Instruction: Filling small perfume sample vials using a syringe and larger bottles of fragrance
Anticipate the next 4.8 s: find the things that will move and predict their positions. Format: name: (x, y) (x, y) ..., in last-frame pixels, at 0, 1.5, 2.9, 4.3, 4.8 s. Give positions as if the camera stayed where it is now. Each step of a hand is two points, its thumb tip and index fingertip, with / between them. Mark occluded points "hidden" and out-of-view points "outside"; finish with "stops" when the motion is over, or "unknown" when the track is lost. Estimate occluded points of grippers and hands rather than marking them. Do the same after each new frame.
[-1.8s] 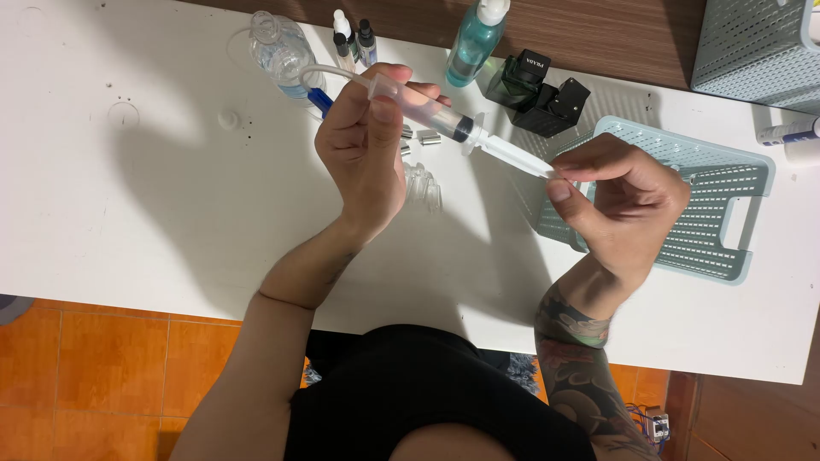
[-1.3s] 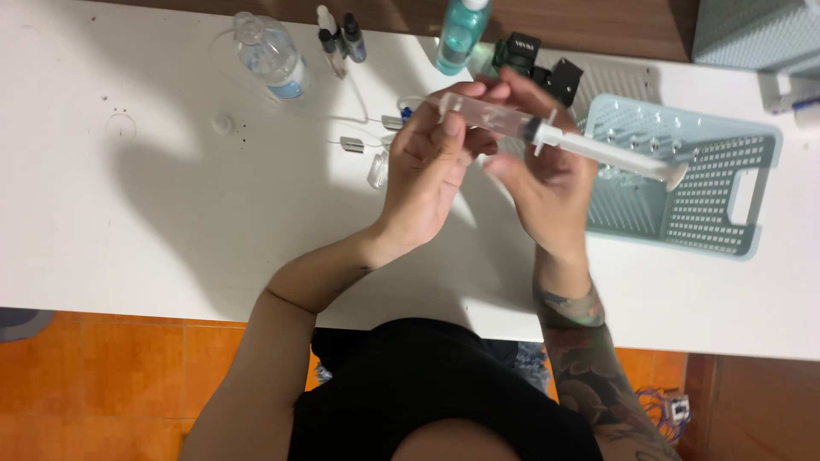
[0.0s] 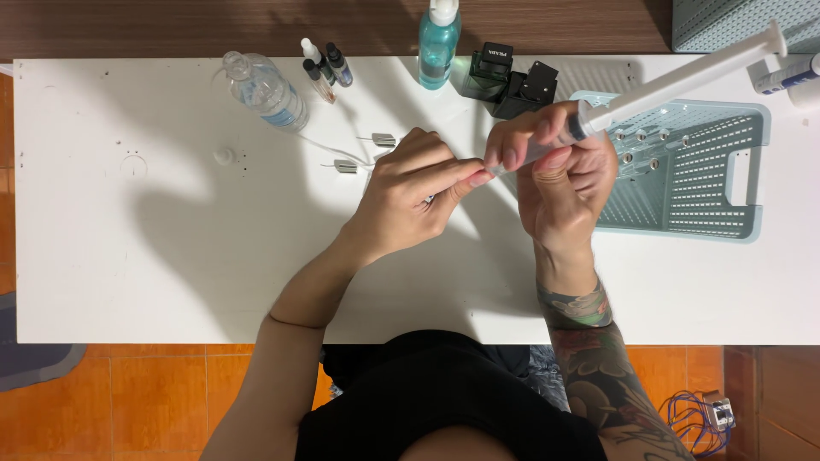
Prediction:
clear plastic syringe: (615, 111) (420, 116) (475, 107) hidden hidden
clear tube with blue connector: (430, 197) (389, 146) (432, 124) (407, 241) (407, 241)
left hand: (482, 172)/(480, 171) (301, 106)/(353, 101) (421, 109)/(425, 110) (440, 213)/(421, 183) (452, 203)/(418, 177)
right hand: (553, 147)/(537, 141) (389, 167)/(377, 126) (433, 135)/(434, 125) unknown

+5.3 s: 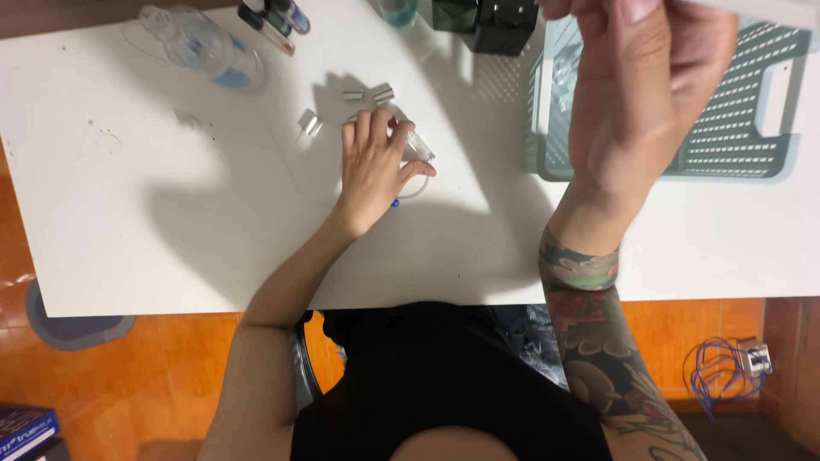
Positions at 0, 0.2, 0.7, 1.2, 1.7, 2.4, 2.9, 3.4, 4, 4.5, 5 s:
clear plastic syringe: (756, 8) outside outside outside (464, 36) (453, 51) (468, 47) stops
small clear glass vial: (419, 145) (424, 136) (424, 100) (379, 36) (319, 42) (326, 58) (334, 64) stops
left hand: (436, 164)/(409, 133) (430, 154)/(423, 124) (437, 137)/(440, 116) (384, 57)/(377, 4) (325, 52)/(319, 20) (333, 70)/(322, 41) (344, 77)/(333, 41) stops
right hand: outside outside outside (655, 53)/outside (625, 48)/outside (619, 40)/(419, 20) (641, 26)/(433, 30) (635, 20)/(435, 20) (619, 9)/(434, 23) (623, 13)/(439, 28) (615, 17)/(437, 28)

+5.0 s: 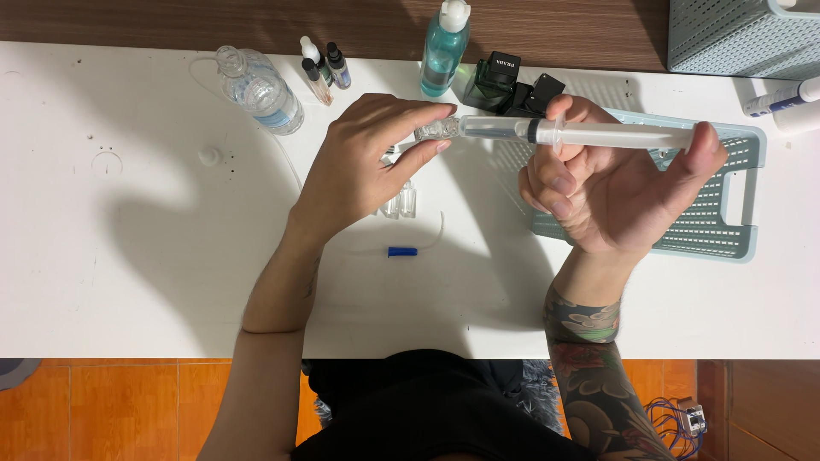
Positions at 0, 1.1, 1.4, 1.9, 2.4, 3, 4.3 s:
right hand: (710, 134)/(553, 116) (709, 131)/(555, 118) (709, 130)/(555, 119) (711, 131)/(553, 120) (707, 132)/(562, 125) (696, 127)/(554, 117) (671, 123)/(556, 115)

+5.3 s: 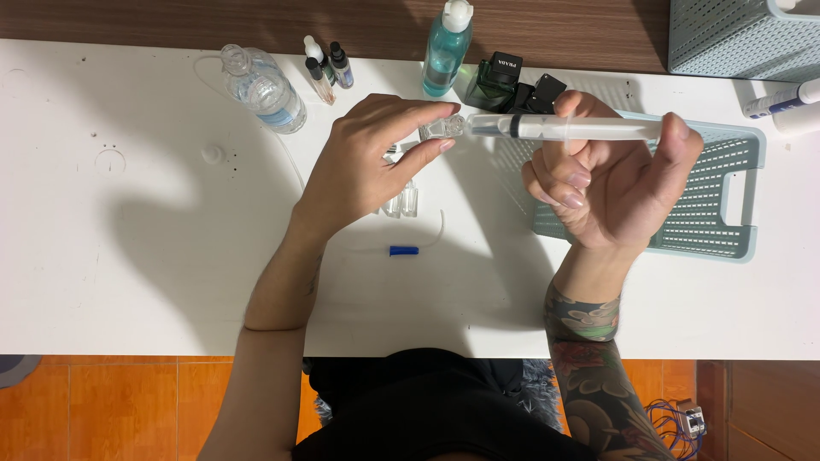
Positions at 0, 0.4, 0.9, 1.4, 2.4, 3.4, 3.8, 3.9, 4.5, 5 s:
clear plastic syringe: (565, 127) (576, 99) (317, 33) (195, 35) (207, 29) (213, 37) (239, 34) (276, 41) (458, 148) (455, 153)
small clear glass vial: (442, 128) (418, 136) (423, 178) (417, 181) (414, 173) (416, 173) (395, 172) (380, 173) (365, 129) (367, 128)
left hand: (446, 143)/(449, 111) (431, 162)/(434, 118) (430, 201)/(433, 156) (421, 203)/(431, 157) (419, 195)/(429, 151) (421, 193)/(431, 149) (403, 191)/(405, 148) (392, 191)/(389, 147) (376, 143)/(363, 103) (378, 142)/(362, 104)
right hand: (678, 121)/(566, 113) (697, 107)/(582, 83) outside/(331, 13) outside/(220, 28) outside/(197, 14) (219, 6)/(209, 13) (263, 22)/(243, 12) (303, 46)/(285, 30) (459, 180)/(447, 165) (422, 160)/(420, 134)

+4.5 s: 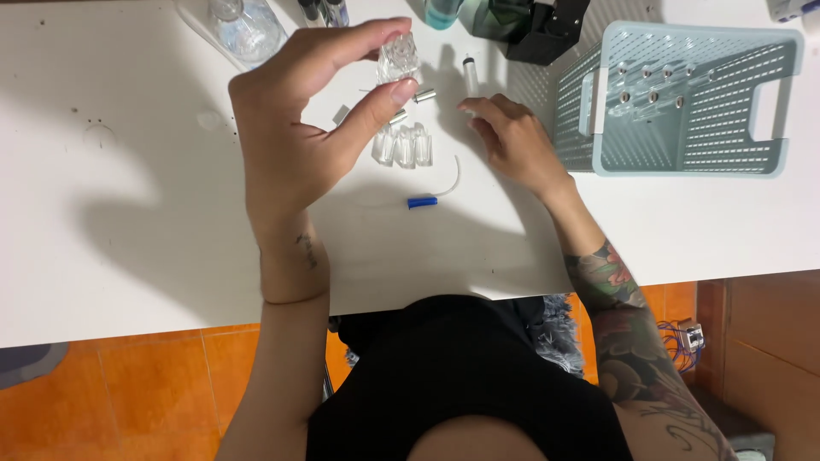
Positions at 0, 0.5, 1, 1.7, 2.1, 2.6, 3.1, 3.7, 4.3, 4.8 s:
clear plastic syringe: (471, 85) (468, 92) (466, 100) stops
small clear glass vial: (398, 59) (400, 58) (396, 37) (473, 60) (479, 68) (479, 65) stops
silver spray cap: (425, 95) (425, 95) (488, 30) (535, 40) (514, 53) (515, 45) (508, 44) stops
left hand: (410, 76)/(396, 26) (412, 75)/(395, 27) (405, 60)/(398, 14) (479, 81)/(482, 39) (491, 89)/(491, 45) (489, 86)/(488, 37) (488, 86)/outside (488, 90)/outside (492, 80)/outside (490, 84)/outside
right hand: (475, 121)/(462, 105) (433, 102)/(429, 73) (490, 42)/(473, 11) (552, 46)/(531, 18) (519, 55)/(500, 29) (512, 49)/(506, 21) (524, 48)/(504, 16) (505, 53)/(507, 14) (474, 70)/outside (510, 65)/outside

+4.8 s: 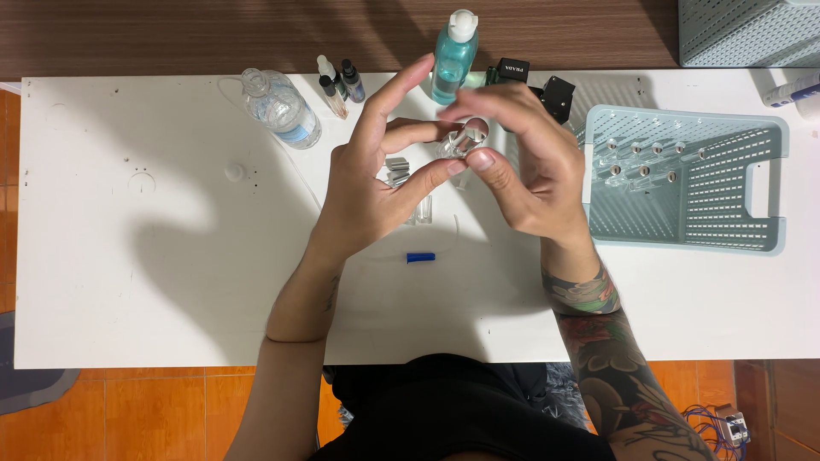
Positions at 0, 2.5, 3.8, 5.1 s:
clear plastic syringe: (468, 167) (468, 167) hidden (548, 128)
clear tube with blue connector: (420, 256) (420, 256) hidden (438, 133)
left hand: (463, 164)/(426, 67) (450, 133)/(431, 90) (474, 235)/(464, 219) (432, 139)/(441, 136)
right hand: (473, 153)/(463, 99) (689, 177)/(714, 189) (451, 155)/(483, 128) (529, 139)/(528, 112)

